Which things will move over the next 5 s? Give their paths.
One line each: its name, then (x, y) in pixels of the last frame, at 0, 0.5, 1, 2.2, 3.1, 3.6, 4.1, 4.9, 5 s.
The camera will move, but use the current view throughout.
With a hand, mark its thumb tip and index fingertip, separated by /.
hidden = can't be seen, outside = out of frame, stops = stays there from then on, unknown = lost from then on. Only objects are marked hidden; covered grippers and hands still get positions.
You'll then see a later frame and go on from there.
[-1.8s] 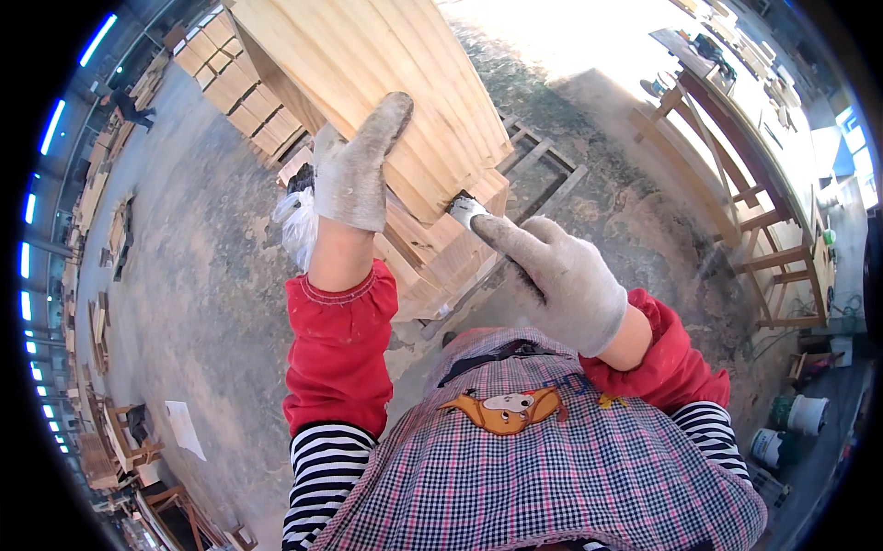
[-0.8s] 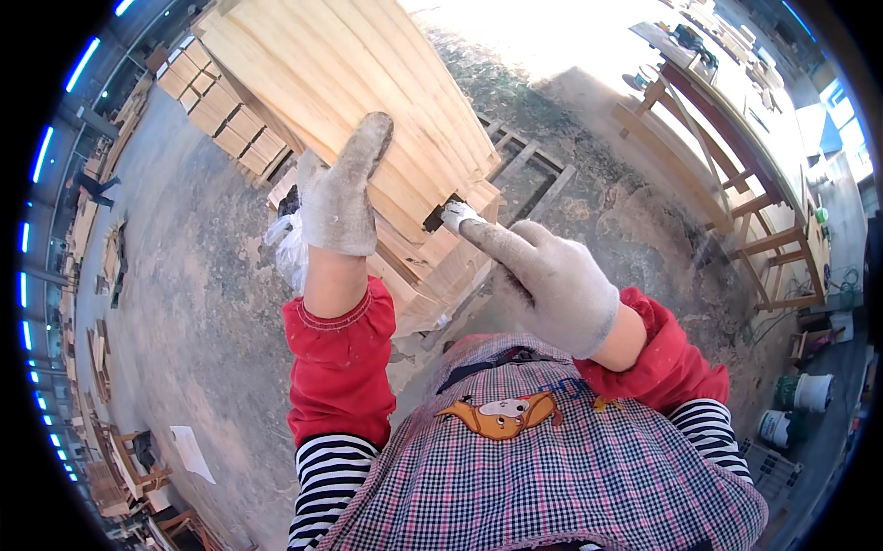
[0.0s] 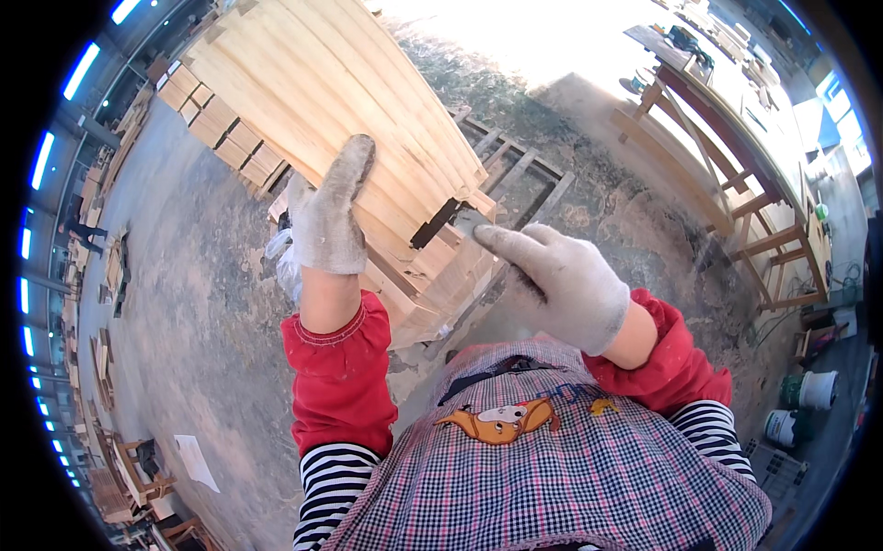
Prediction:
pine wooden drawer box: (342, 113) (337, 111) hidden (347, 134) (347, 140) (344, 140) stops
putty knife with wooden handle: (480, 230) (489, 211) (515, 207) (445, 282) (440, 280) (451, 281) (446, 253) (445, 260) (487, 218)
right hand: (525, 273)/(487, 226) (528, 247)/(496, 207) (547, 242)/(519, 203) (485, 319)/(449, 274) (474, 319)/(444, 270) (490, 320)/(455, 268) (512, 300)/(460, 242) (513, 296)/(462, 251) (540, 256)/(499, 213)

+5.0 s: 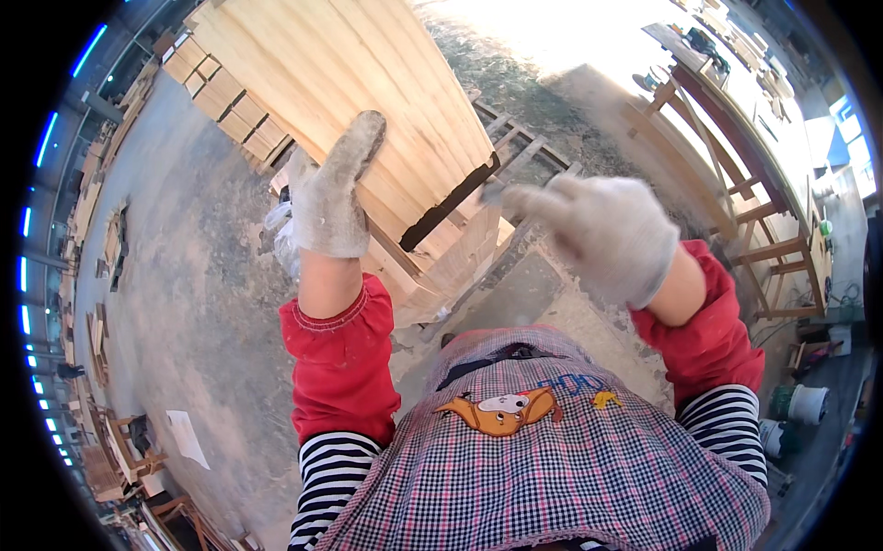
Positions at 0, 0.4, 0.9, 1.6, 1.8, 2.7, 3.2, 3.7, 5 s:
pine wooden drawer box: (353, 107) (371, 107) (375, 113) (378, 131) (375, 129) (372, 138) (371, 141) (375, 145) (376, 149)
putty knife with wooden handle: (502, 198) (489, 257) (471, 276) (413, 167) (397, 176) (365, 145) (389, 184) (455, 116) (483, 94)
left hand: (369, 119)/(365, 99) (390, 108)/(387, 97) (400, 113)/(401, 102) (461, 242)/(468, 224) (456, 244)/(465, 228) (463, 257)/(464, 235) (463, 258)/(465, 236) (458, 257)/(461, 235) (450, 258)/(449, 235)
right hand: (553, 241)/(515, 193) (536, 279)/(491, 245) (515, 304)/(484, 260) (462, 230)/(423, 163) (450, 243)/(404, 181) (486, 176)/(393, 135) (499, 239)/(412, 181) (562, 158)/(490, 106) (577, 134)/(509, 81)

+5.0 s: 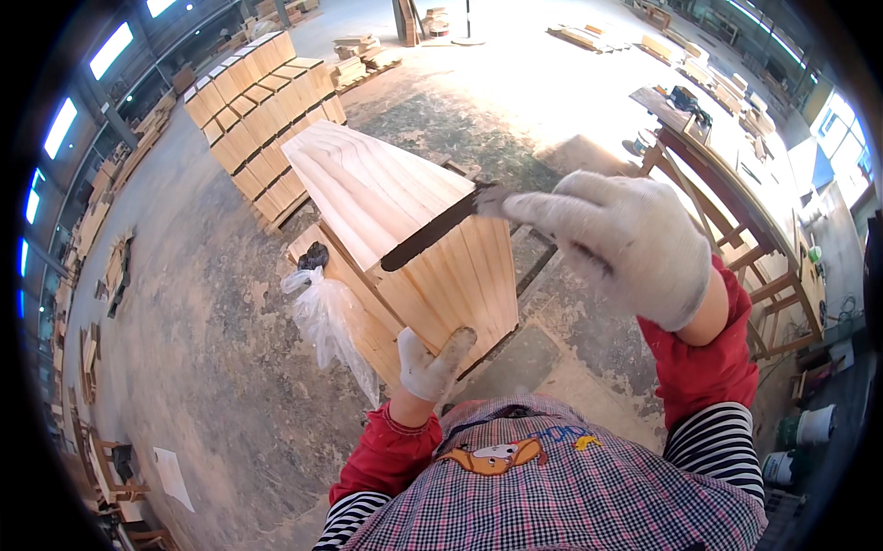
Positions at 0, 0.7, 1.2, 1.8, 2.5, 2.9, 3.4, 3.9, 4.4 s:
pine wooden drawer box: (403, 234) (400, 237) (400, 240) (400, 226) (399, 225) (398, 226) (401, 230) (406, 240) (423, 251)
putty knife with wooden handle: (502, 205) (509, 194) (525, 203) (414, 284) (406, 286) (406, 301) (461, 240) (465, 209) (580, 180)
left hand: (465, 331)/(464, 311) (459, 335)/(459, 313) (461, 337)/(459, 319) (477, 328)/(478, 312) (476, 329)/(477, 315) (467, 322)/(473, 310) (474, 328)/(476, 309) (471, 328)/(474, 312) (479, 337)/(482, 317)
right hand: (570, 234)/(523, 197) (563, 233)/(526, 191) (587, 245)/(546, 196) (458, 343)/(421, 290) (455, 347)/(419, 295) (471, 353)/(424, 306) (542, 275)/(477, 237) (541, 250)/(493, 210) (588, 213)/(577, 158)

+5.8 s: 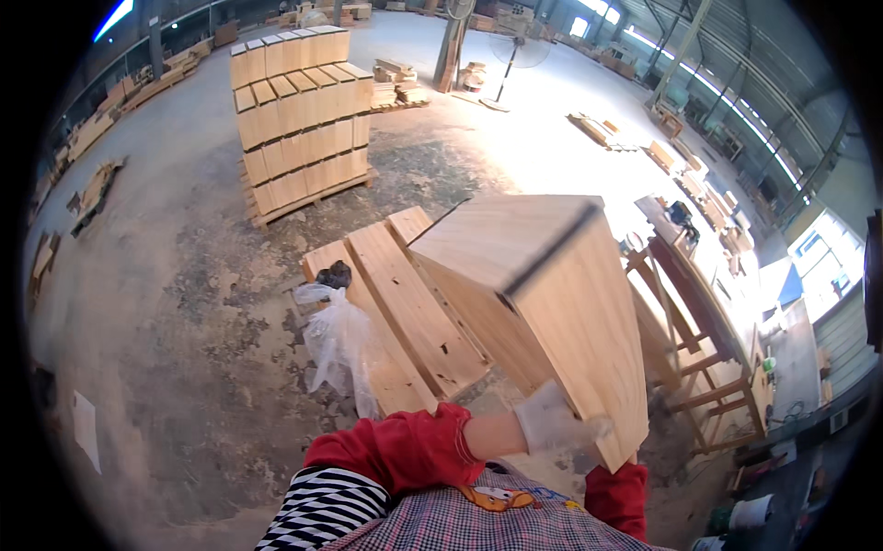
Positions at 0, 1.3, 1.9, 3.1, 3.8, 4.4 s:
pine wooden drawer box: (545, 303) (449, 384) outside (115, 338) (163, 164) (244, 91)
putty knife with wooden handle: hidden hidden (335, 528) (122, 251) (172, 122) (258, 69)
left hand: (607, 416)/(614, 395) (528, 489)/(530, 455) unknown
right hand: (617, 393)/(607, 390) (624, 392)/(611, 383) (303, 504)/(297, 496) (117, 261)/(115, 262) (167, 123)/(168, 126) (249, 77)/(260, 75)

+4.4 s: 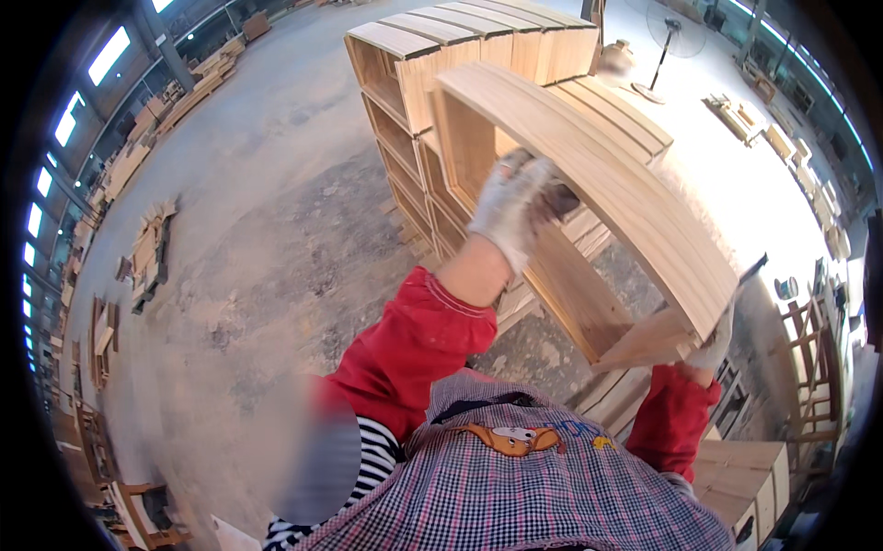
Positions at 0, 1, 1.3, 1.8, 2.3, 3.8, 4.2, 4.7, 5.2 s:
pine wooden drawer box: (579, 220) (485, 116) (477, 114) (478, 114) (494, 149) (511, 151) (511, 151) (511, 151) hidden
putty knife with wooden handle: (742, 282) (649, 167) (649, 165) (652, 165) (561, 291) (559, 306) (525, 523) outside outside
left hand: (534, 148)/(541, 153) (475, 84)/(477, 89) (473, 88)/(472, 93) (471, 88)/(475, 94) (423, 158)/(426, 166) (431, 233)/(439, 244) (541, 394)/(540, 402) (588, 521)/(583, 523) outside
right hand: (723, 303)/(718, 273) (625, 189)/(617, 179) (621, 184)/(617, 177) (620, 193)/(619, 189) (561, 273)/(565, 272) (558, 292)/(562, 287) (535, 513)/(538, 508) outside outside

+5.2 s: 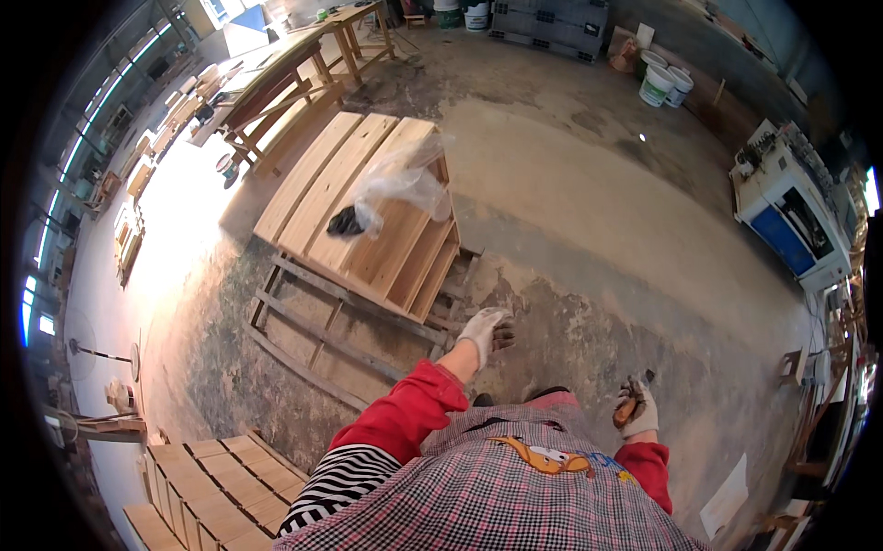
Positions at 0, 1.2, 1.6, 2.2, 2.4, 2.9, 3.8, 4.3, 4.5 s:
putty knife with wooden handle: (633, 399) (523, 97) (439, 79) (357, 138) (351, 161) (348, 237) (300, 191) (226, 113) (230, 68)
pine wooden drawer box: (329, 280) (329, 280) (329, 280) (329, 280) (329, 280) (353, 237) (310, 188) (254, 123) (250, 103)
left hand: (501, 314)/(504, 314) (460, 83)/(461, 86) (400, 96)/(397, 97) (346, 128)/(330, 133) (347, 141)/(332, 149) (350, 135)/(345, 143) (340, 131)/(330, 137) (299, 91)/(282, 106) (306, 73)/(292, 90)
right hand: (636, 381)/(631, 381) (519, 94)/(514, 97) (436, 79)/(433, 84) (356, 141)/(357, 143) (353, 165)/(356, 167) (355, 234)/(357, 238) (315, 186)/(314, 192) (231, 117)/(227, 130) (233, 72)/(224, 87)

